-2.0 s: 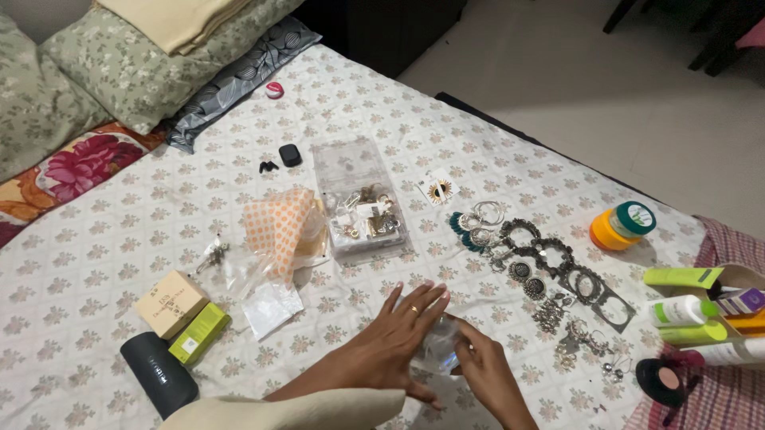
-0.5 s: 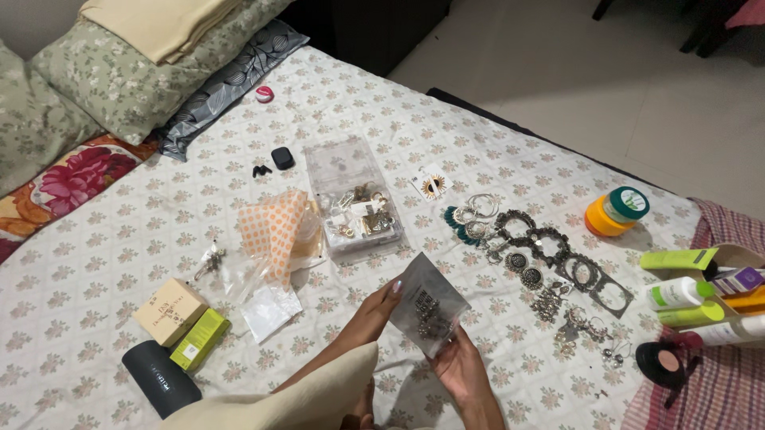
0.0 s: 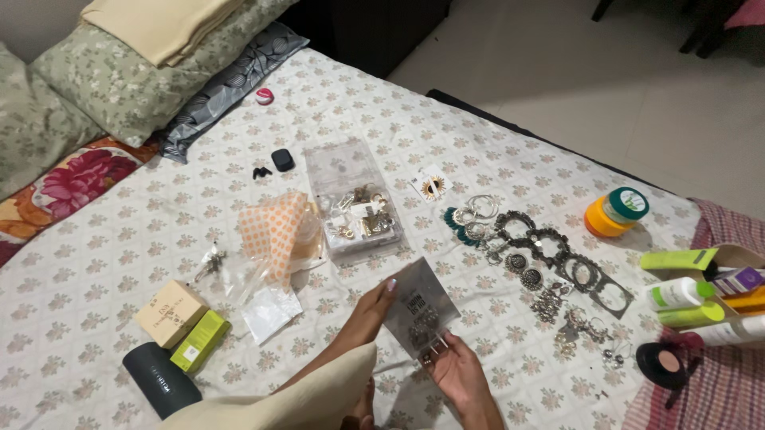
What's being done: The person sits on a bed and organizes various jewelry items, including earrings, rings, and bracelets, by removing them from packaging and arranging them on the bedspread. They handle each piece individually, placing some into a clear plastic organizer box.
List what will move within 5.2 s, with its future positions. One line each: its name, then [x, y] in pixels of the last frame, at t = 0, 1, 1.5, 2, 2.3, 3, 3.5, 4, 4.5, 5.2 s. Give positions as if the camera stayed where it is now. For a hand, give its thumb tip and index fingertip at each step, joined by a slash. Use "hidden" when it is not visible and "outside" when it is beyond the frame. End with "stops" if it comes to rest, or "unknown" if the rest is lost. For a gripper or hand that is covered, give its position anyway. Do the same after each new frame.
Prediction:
holographic silver pouch: [420, 308] [355, 302] [337, 313] stops
orange polka-dot cloth: [274, 234] [274, 234] [266, 227] [244, 197] [341, 179] [495, 333] [476, 349] [478, 339] [501, 334] [503, 333]
square oxidized silver earring: [424, 331] [444, 337] [473, 320] [548, 344] [587, 384] outside [461, 328] [485, 338] [501, 347] [497, 351]
square oxidized silver earring: [423, 324] [445, 333] [472, 314] [547, 338] [586, 378] outside [459, 324] [483, 334] hidden hidden
left hand: [385, 286]/[394, 288] [321, 280]/[340, 286] [305, 266]/[272, 251] [242, 192]/[237, 196] [387, 160]/[375, 149] [508, 404]/[502, 388] [432, 354]/[422, 333] [438, 332]/[428, 330] [482, 375]/[496, 348] [488, 357]/[497, 332]
right hand: [448, 335]/[435, 328] [451, 339]/[452, 329] [500, 318]/[498, 308] [567, 340]/[562, 328] [606, 381]/[602, 368] outside/[652, 428] [487, 329]/[485, 319] [506, 348]/[507, 339] stops

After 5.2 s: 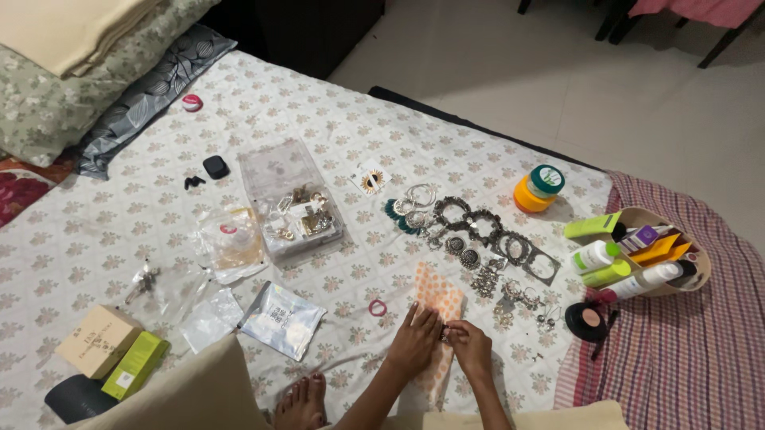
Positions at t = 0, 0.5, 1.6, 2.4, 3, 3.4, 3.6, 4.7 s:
orange polka-dot cloth: [440, 317] [435, 328] [441, 319] [405, 321] stops
square oxidized silver earring: [437, 335] [434, 338] hidden [422, 331] [434, 326] [435, 330] [432, 331] [437, 341]
left hand: [431, 341]/[438, 317] [408, 357]/[416, 329] [427, 360]/[432, 337] [369, 332]/[361, 329] [371, 331]/[364, 318] [375, 311]/[370, 303] [374, 305]/[371, 302] [419, 312]/[424, 316]
right hand: [447, 330]/[449, 324] [460, 329]/[462, 321] [449, 336]/[451, 330] [442, 330]/[446, 327] [452, 317]/[454, 309] [455, 321]/[454, 312] [460, 322]/[458, 312] [474, 314]/[475, 311]

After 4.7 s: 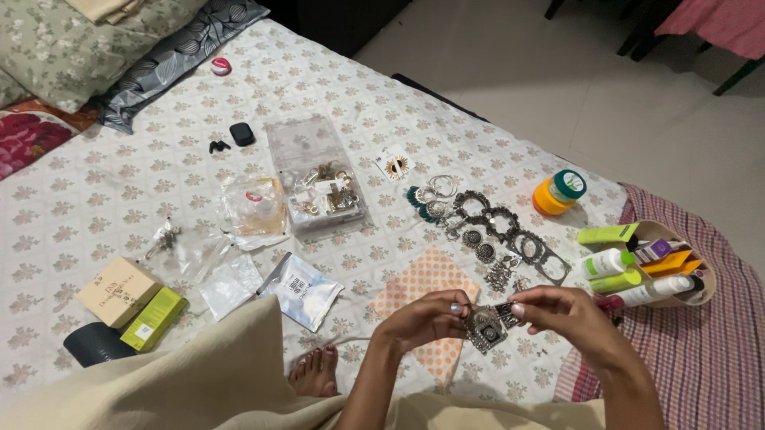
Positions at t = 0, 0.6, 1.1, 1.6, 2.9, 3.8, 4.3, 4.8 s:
square oxidized silver earring: [485, 333] [491, 330] [445, 327] [442, 317] stops
square oxidized silver earring: [484, 319] [482, 317] [449, 314] [420, 307] [441, 289] stops
left hand: [460, 304]/[464, 308] [464, 304]/[468, 310] [427, 315]/[435, 318] [413, 309]/[419, 310] [431, 293]/[428, 272] [439, 292]/[431, 274] [438, 287]/[432, 274] [438, 287]/[437, 278]
right hand: [517, 312]/[514, 309] [515, 306]/[510, 299] [456, 306]/[452, 301] [453, 295]/[454, 292] [452, 291]/[453, 288] [450, 290]/[457, 287] [455, 278]/[458, 270] [457, 285]/[449, 276]

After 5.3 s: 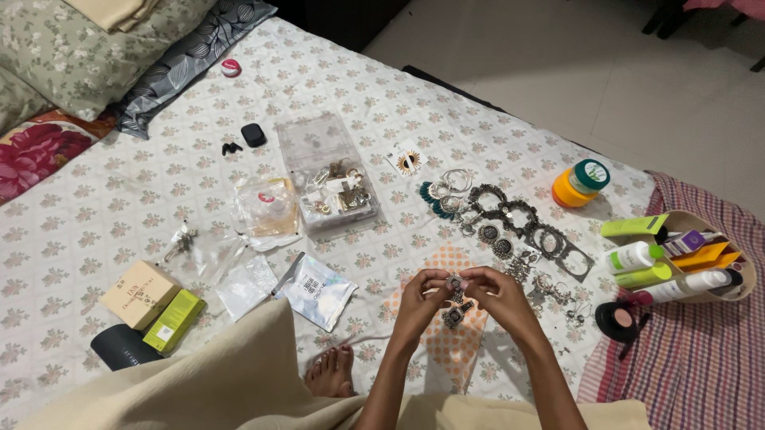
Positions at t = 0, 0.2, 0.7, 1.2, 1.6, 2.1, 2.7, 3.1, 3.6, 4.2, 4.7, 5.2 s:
square oxidized silver earring: [455, 288] [456, 288] [457, 289] [455, 289] [455, 289] [456, 291] [457, 291] [456, 292] [453, 295] [457, 294] [457, 292] [430, 287]
left hand: [450, 284]/[447, 276] [449, 287]/[448, 276] [448, 286]/[450, 278] [444, 287]/[449, 277] [444, 285]/[448, 277] [449, 288]/[450, 280] [448, 289]/[450, 281] [444, 287]/[450, 281] [444, 290]/[445, 285] [445, 292]/[450, 284] [442, 291]/[449, 282] [418, 286]/[424, 279]
right hand: [465, 287]/[462, 277] [465, 287]/[462, 277] [464, 288]/[462, 280] [467, 287]/[461, 279] [465, 289]/[461, 279] [466, 290]/[461, 282] [468, 291]/[461, 283] [468, 289]/[461, 283] [462, 295]/[458, 286] [464, 292]/[464, 283] [482, 291]/[474, 284] [477, 317]/[470, 304]

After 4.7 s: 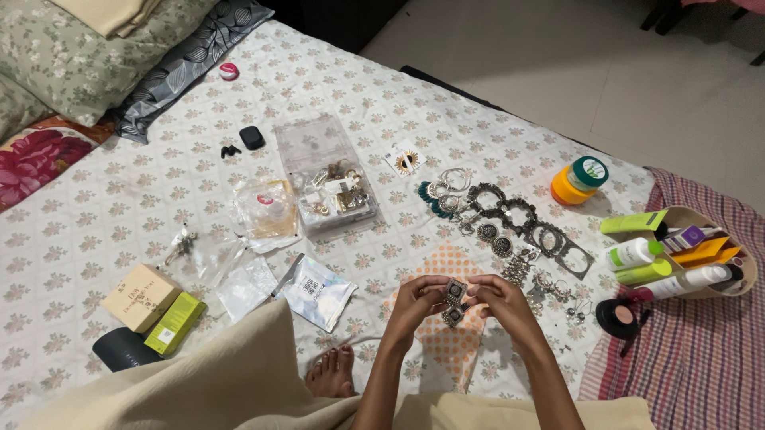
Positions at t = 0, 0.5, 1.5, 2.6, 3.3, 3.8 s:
square oxidized silver earring: [453, 315] [455, 315] [430, 216] [399, 199] stops
square oxidized silver earring: [455, 291] [429, 286] [399, 259] [394, 243] [410, 222] [409, 204]
left hand: [440, 290]/[447, 282] [416, 286]/[422, 279] [389, 269]/[395, 262] [386, 254]/[392, 248] [402, 228]/[402, 224] [402, 208]/[398, 207]
right hand: [480, 290]/[472, 283] [476, 316]/[469, 303] [431, 218]/[432, 213] [404, 221]/[391, 235] [424, 217]/[422, 213] [421, 202]/[424, 198]

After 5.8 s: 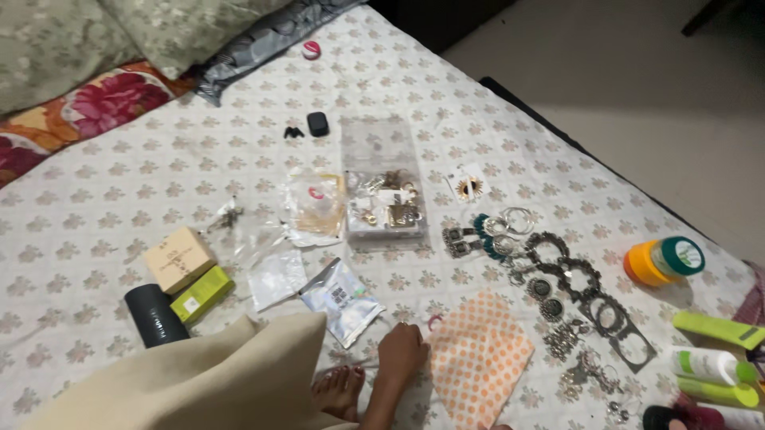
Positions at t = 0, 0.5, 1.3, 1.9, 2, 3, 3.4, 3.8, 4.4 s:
small clear bag of gold jewelry: hidden hidden [377, 223] [461, 302] [471, 318] [533, 376] [525, 376] [520, 374] [533, 373]
left hand: [425, 345]/[416, 343] [424, 336]/[414, 336] [407, 319]/[406, 322] [411, 288]/[445, 288] [434, 296]/[461, 294] [492, 372]/[514, 370] [516, 385]/[518, 369] [515, 386]/[515, 374] [488, 361]/[486, 365]
right hand: [511, 406]/[518, 410] [438, 316]/[455, 294] [382, 231]/[380, 220] [473, 307]/[465, 291] [483, 327]/[477, 308] [540, 390]/[541, 365] [542, 389]/[537, 362] [542, 389]/[531, 365] [554, 394]/[551, 371]

